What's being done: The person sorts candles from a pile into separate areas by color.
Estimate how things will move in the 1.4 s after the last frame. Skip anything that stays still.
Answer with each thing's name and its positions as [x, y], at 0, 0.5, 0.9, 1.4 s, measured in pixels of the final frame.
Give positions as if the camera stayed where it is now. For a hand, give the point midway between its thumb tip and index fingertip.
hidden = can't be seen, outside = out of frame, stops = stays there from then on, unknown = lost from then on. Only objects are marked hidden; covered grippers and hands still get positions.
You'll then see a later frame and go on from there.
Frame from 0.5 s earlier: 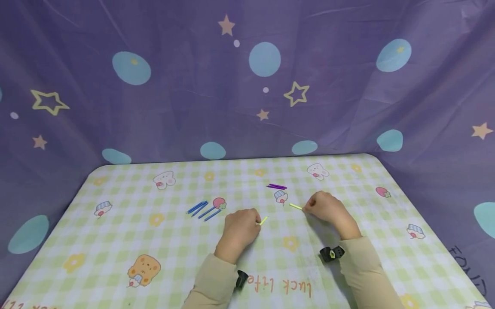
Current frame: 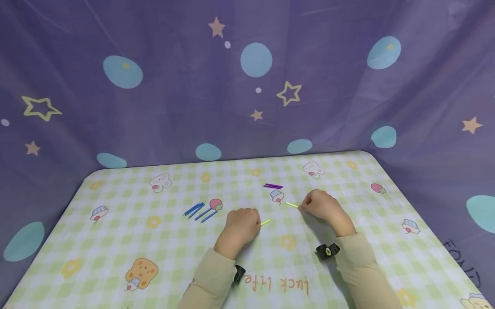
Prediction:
yellow candle: [265, 222] [283, 207] [295, 209] [297, 209]
left hand: [252, 226] [273, 209] [285, 207] [288, 204]

